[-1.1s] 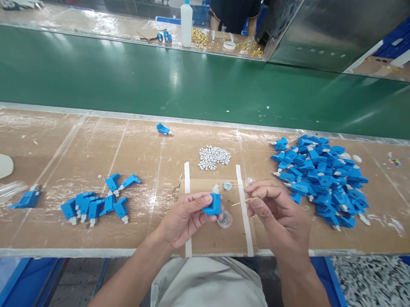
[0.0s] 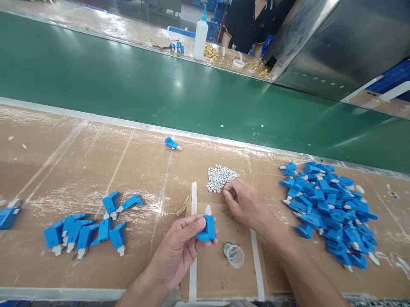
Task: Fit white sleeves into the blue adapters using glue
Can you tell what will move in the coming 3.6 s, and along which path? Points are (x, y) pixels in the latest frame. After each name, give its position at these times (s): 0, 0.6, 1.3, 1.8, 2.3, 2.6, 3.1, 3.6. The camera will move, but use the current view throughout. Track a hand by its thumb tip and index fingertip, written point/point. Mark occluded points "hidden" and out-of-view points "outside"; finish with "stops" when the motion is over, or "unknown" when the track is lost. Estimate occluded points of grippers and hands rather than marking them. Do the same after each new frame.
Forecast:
blue adapter with white tip: (207, 228) (234, 247) (276, 270) (269, 274) (273, 284) (287, 298) (155, 147) (198, 123)
small white sleeve: hidden (273, 234) (269, 245) (258, 250) hidden hidden hidden hidden
left hand: (205, 219)/(213, 223) (222, 228)/(230, 233) (255, 247)/(265, 244) (254, 252)/(264, 251) (260, 263)/(268, 273) (276, 272)/(281, 284) (167, 143)/(164, 155) (291, 196)/(285, 192)
right hand: (228, 191)/(229, 196) (277, 235)/(270, 229) (271, 245)/(267, 247) (263, 249)/(258, 256) (264, 261)/(269, 268) (277, 268)/(281, 271) (293, 259)/(285, 263) (356, 213)/(343, 216)

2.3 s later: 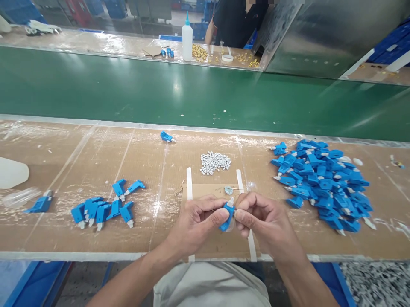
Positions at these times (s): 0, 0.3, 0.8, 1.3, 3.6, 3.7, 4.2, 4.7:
blue adapter with white tip: (227, 216) (235, 221) (145, 137) (172, 111) stops
blue adapter with white tip: hidden hidden hidden hidden (223, 155) (234, 174) (248, 208) (232, 221)
left hand: (229, 213)/(238, 222) (238, 215)/(247, 227) (157, 136)/(156, 146) (268, 168)/(265, 166) (228, 155)/(224, 144) (236, 174)/(232, 158) (251, 220)/(235, 202) (231, 214)/(239, 220)
right hand: (234, 212)/(240, 220) (242, 215)/(250, 220) (260, 211)/(259, 220) (324, 174)/(318, 180) (283, 214)/(277, 221) (278, 215)/(274, 224) (250, 225)/(253, 211) (258, 230)/(255, 208)

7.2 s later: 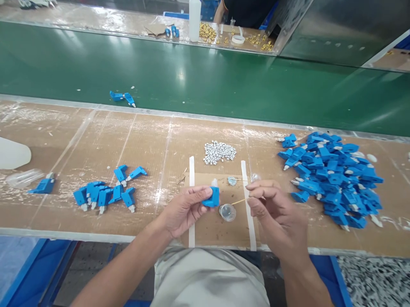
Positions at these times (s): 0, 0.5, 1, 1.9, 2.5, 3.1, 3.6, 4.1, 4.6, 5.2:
blue adapter with white tip: (212, 197) (203, 176) (207, 181) (218, 190) (220, 195) (225, 196) (225, 200) (181, 100) (168, 98) (168, 98)
thin wooden glue stick: (239, 201) (237, 163) hidden hidden hidden hidden hidden hidden hidden hidden
small white sleeve: hidden hidden hidden (224, 171) (219, 178) (216, 184) hidden hidden hidden hidden
left hand: (215, 191)/(217, 197) (201, 167)/(202, 168) (202, 162)/(202, 166) (215, 170)/(219, 175) (214, 173)/(213, 183) (214, 178)/(211, 186) (229, 171)/(222, 184) (258, 94)/(252, 86) (288, 153)/(295, 146) (251, 172)/(248, 165)
right hand: (250, 199)/(247, 202) (240, 165)/(237, 167) (222, 160)/(222, 163) (226, 169)/(225, 177) (225, 178)/(220, 181) (227, 187)/(213, 187) (229, 183)/(235, 181) (298, 201)/(297, 212) (309, 209)/(304, 218) (252, 211)/(248, 208)

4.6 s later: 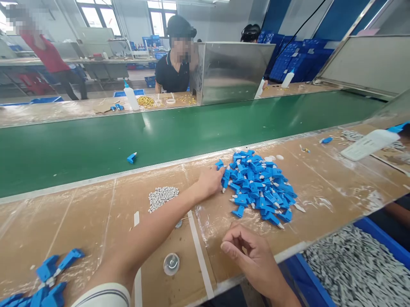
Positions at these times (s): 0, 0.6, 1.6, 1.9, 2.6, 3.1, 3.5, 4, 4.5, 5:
blue adapter with white tip: hidden (152, 238) (116, 264) (111, 279) (100, 288) (104, 292) (90, 305) (92, 306) (109, 270) (108, 263)
thin wooden glue stick: hidden hidden hidden hidden (182, 250) (160, 256) (150, 263) (151, 265) (169, 268) hidden
left hand: (221, 184)/(225, 176) (163, 230)/(166, 220) (142, 247)/(153, 237) (135, 252)/(146, 252) (140, 268)/(150, 259) (142, 267)/(157, 259) (144, 270)/(151, 281) (145, 271)/(155, 277) (134, 253)/(143, 254) (135, 248)/(141, 255)
right hand: (224, 242)/(228, 251) (185, 264)/(185, 261) (175, 263)/(173, 271) (175, 267)/(170, 277) (183, 242)/(187, 241) (170, 246)/(169, 246) (164, 253)/(157, 255) (163, 260)/(154, 264) (174, 260)/(173, 265) (176, 209)/(176, 211)

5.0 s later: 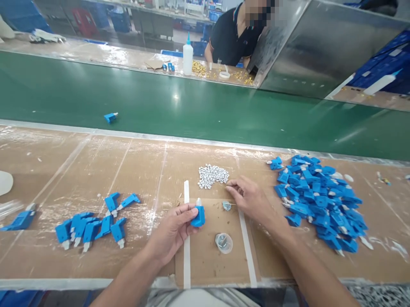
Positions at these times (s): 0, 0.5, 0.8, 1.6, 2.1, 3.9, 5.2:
blue adapter with white tip: (199, 216) (200, 221) (202, 217) (220, 224) (223, 227) (153, 124) (153, 124)
small white sleeve: hidden hidden (237, 196) (235, 223) hidden hidden hidden
left hand: (199, 208)/(202, 217) (198, 207)/(201, 214) (204, 208)/(206, 216) (227, 221)/(232, 221) (227, 224)/(230, 222) (296, 159)/(288, 154) (246, 212)/(234, 218)
right hand: (230, 186)/(229, 187) (223, 182)/(223, 187) (241, 192)/(236, 192) (240, 223)/(236, 226) (235, 223)/(232, 227) (318, 241)/(310, 250) (250, 236)/(243, 221)

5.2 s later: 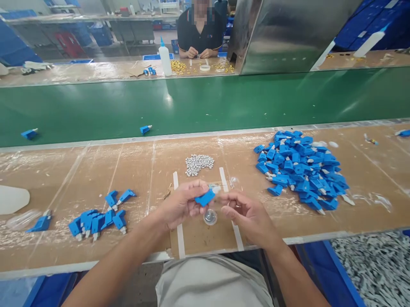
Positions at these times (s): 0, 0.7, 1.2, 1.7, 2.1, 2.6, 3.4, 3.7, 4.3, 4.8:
blue adapter with white tip: (206, 198) (194, 196) (205, 209) (203, 210) (202, 211) (186, 196) (186, 196) (187, 196) (193, 199) (199, 204)
thin wooden glue stick: hidden hidden (214, 200) (211, 199) (208, 204) hidden hidden hidden hidden (211, 184)
small white sleeve: hidden hidden hidden hidden hidden hidden hidden hidden (220, 186) (206, 198)
left hand: (212, 186)/(205, 194) (194, 195)/(197, 193) (204, 205)/(211, 206) (202, 206)/(210, 204) (203, 207)/(211, 204) (185, 193)/(191, 192) (186, 192)/(190, 194) (188, 191)/(191, 193) (194, 194)/(199, 198) (199, 200)/(206, 196)
right hand: (222, 207)/(219, 197) (213, 212)/(212, 219) (225, 195)/(223, 196) (220, 200)/(217, 198) (217, 205)/(212, 206) (216, 200)/(215, 199) (208, 171)/(208, 174) (214, 181)/(215, 184) (220, 182)/(221, 189) (205, 196)/(207, 202)

